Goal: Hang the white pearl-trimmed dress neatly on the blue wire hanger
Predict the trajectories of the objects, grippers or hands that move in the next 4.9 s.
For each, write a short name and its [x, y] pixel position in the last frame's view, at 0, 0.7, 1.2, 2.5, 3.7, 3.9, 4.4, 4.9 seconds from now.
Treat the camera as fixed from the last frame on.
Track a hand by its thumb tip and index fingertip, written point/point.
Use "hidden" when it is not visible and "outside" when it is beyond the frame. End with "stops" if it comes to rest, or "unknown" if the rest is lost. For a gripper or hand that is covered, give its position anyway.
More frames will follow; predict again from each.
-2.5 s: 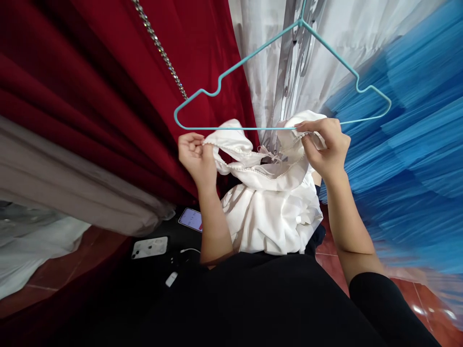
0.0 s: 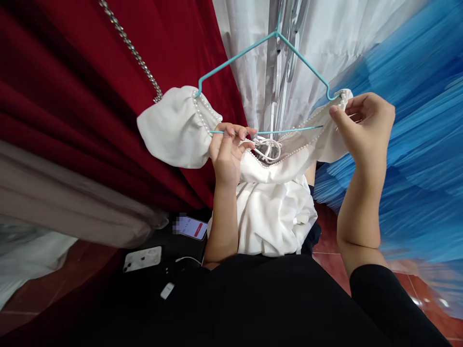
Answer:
light blue wire hanger: [271, 89] [273, 90] [273, 91] [272, 92] [261, 89] [264, 90] [262, 88] [259, 89]
left hand: [235, 129]/[233, 135] [235, 129]/[234, 136] [237, 131]/[236, 137] [236, 131]/[238, 135] [188, 138]/[188, 134] [200, 138]/[199, 135] [232, 136]/[238, 134] [222, 132]/[227, 131]
right hand: [332, 113]/[342, 112] [357, 100]/[355, 116] [267, 140]/[262, 137] [269, 136]/[265, 130] [270, 136]/[263, 135] [270, 136]/[262, 135] [290, 127]/[280, 123] [331, 113]/[326, 104]

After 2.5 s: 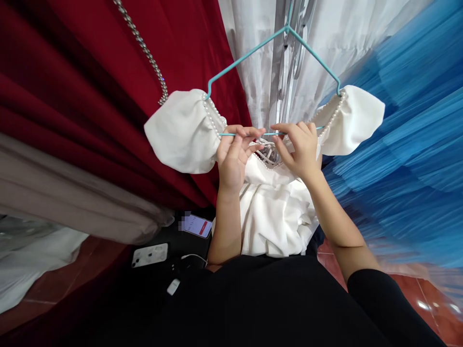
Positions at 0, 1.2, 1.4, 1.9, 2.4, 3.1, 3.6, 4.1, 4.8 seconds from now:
light blue wire hanger: [279, 89] [267, 86] [270, 87] [269, 85] [265, 86] [264, 86] [266, 86] [287, 86] [286, 87]
left hand: [241, 130]/[243, 134] [193, 137]/[193, 134] [205, 137]/[203, 135] [237, 135]/[243, 133] [227, 131]/[232, 131] [229, 136]/[237, 133] [234, 133]/[241, 133] [220, 138]/[214, 137] [174, 95]/[171, 81]
right hand: [275, 134]/[270, 129] [276, 135]/[268, 134] [276, 135]/[267, 134] [296, 126]/[286, 122] [340, 111]/[335, 101] [367, 93]/[362, 82] [334, 151]/[330, 147] [306, 135]/[300, 134] [305, 136]/[300, 135]

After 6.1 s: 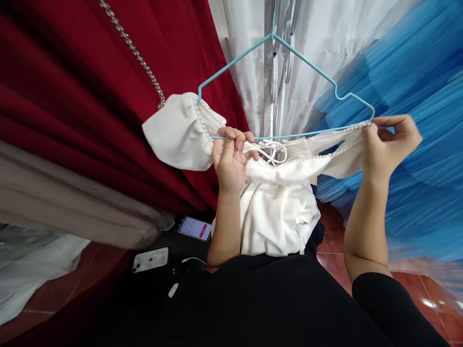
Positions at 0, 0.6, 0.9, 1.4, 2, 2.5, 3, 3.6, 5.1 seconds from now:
light blue wire hanger: [269, 92] [265, 93] [266, 92] [265, 86] [265, 94] [264, 93] [270, 88] [282, 86] [279, 91]
white pearl-trimmed dress: [275, 193] [276, 196] [274, 192] [275, 188] [275, 171] [292, 176] [279, 175] [271, 178] [261, 182]
left hand: [236, 132]/[234, 138] [236, 129]/[234, 138] [233, 126]/[232, 138] [233, 125]/[233, 138] [239, 125]/[234, 134] [241, 124]/[238, 133] [238, 121]/[235, 134] [247, 125]/[250, 131] [230, 140]/[225, 140]

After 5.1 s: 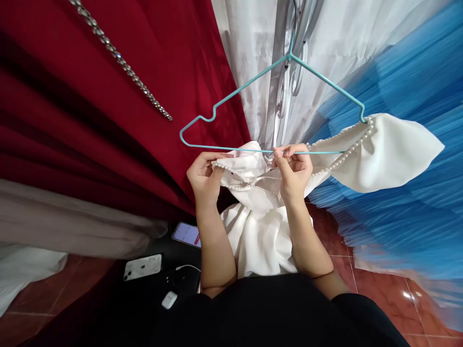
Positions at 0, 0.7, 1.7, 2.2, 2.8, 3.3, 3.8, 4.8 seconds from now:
light blue wire hanger: [284, 111] [266, 111] [265, 110] [289, 111] [287, 105] [290, 108] [285, 107] [281, 111]
white pearl-trimmed dress: [260, 207] [270, 215] [267, 210] [268, 213] [256, 213] [262, 215] [268, 213] [269, 211]
left hand: [227, 159]/[221, 157] [213, 150]/[218, 158] [211, 148]/[216, 155] [227, 146]/[230, 149] [185, 160]/[176, 152] [212, 107]/[202, 93] [235, 144]/[246, 148] [227, 142]/[234, 158]
right hand: [275, 151]/[286, 158] [325, 160]/[334, 155] [376, 128]/[371, 128] [306, 158]/[297, 149] [298, 146]/[290, 140] [297, 148]/[288, 141] [297, 151]/[288, 144] [385, 123]/[389, 122]

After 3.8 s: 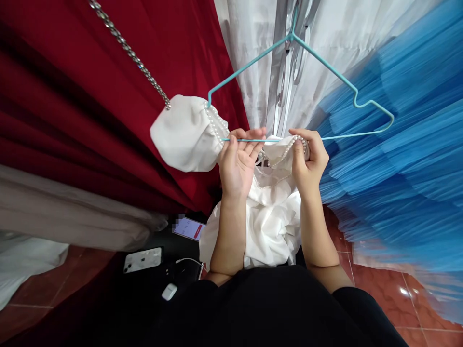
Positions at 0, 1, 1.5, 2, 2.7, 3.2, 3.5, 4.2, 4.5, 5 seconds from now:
light blue wire hanger: [288, 94] [284, 97] [282, 98] [284, 97] [290, 97] [291, 97] [284, 98] [269, 100] [268, 95] [274, 95]
left hand: [236, 132]/[248, 138] [228, 128]/[236, 147] [232, 130]/[237, 147] [239, 137]/[247, 144] [222, 129]/[210, 102] [178, 107]/[190, 112] [178, 135]/[180, 135] [241, 147]/[250, 147] [235, 136]/[240, 141] [239, 135]/[243, 139]
right hand: [299, 141]/[290, 134] [388, 112]/[392, 110] [355, 106]/[375, 89] [275, 147]/[270, 144] [282, 146]/[278, 145] [287, 147]/[281, 143] [286, 146]/[275, 143] [281, 149]/[270, 141] [341, 124]/[353, 106] [372, 148]/[366, 144]

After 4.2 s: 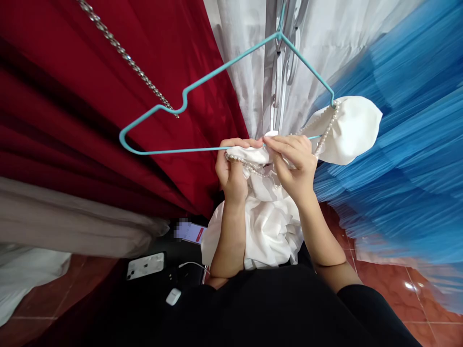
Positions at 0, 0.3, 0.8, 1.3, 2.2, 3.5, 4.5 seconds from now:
light blue wire hanger: [262, 100] [261, 95] [267, 95] [276, 94] [286, 97] [273, 94] [278, 94]
left hand: [237, 148]/[246, 148] [230, 138]/[236, 142] [234, 136]/[238, 140] [241, 145]/[244, 140] [192, 98]/[182, 96] [238, 138]/[235, 146] [240, 143]/[253, 147]
right hand: [277, 148]/[265, 141] [335, 120]/[345, 103] [367, 143]/[361, 139] [284, 139]/[275, 138] [290, 146]/[281, 143] [400, 109]/[416, 111] [278, 147]/[271, 148]

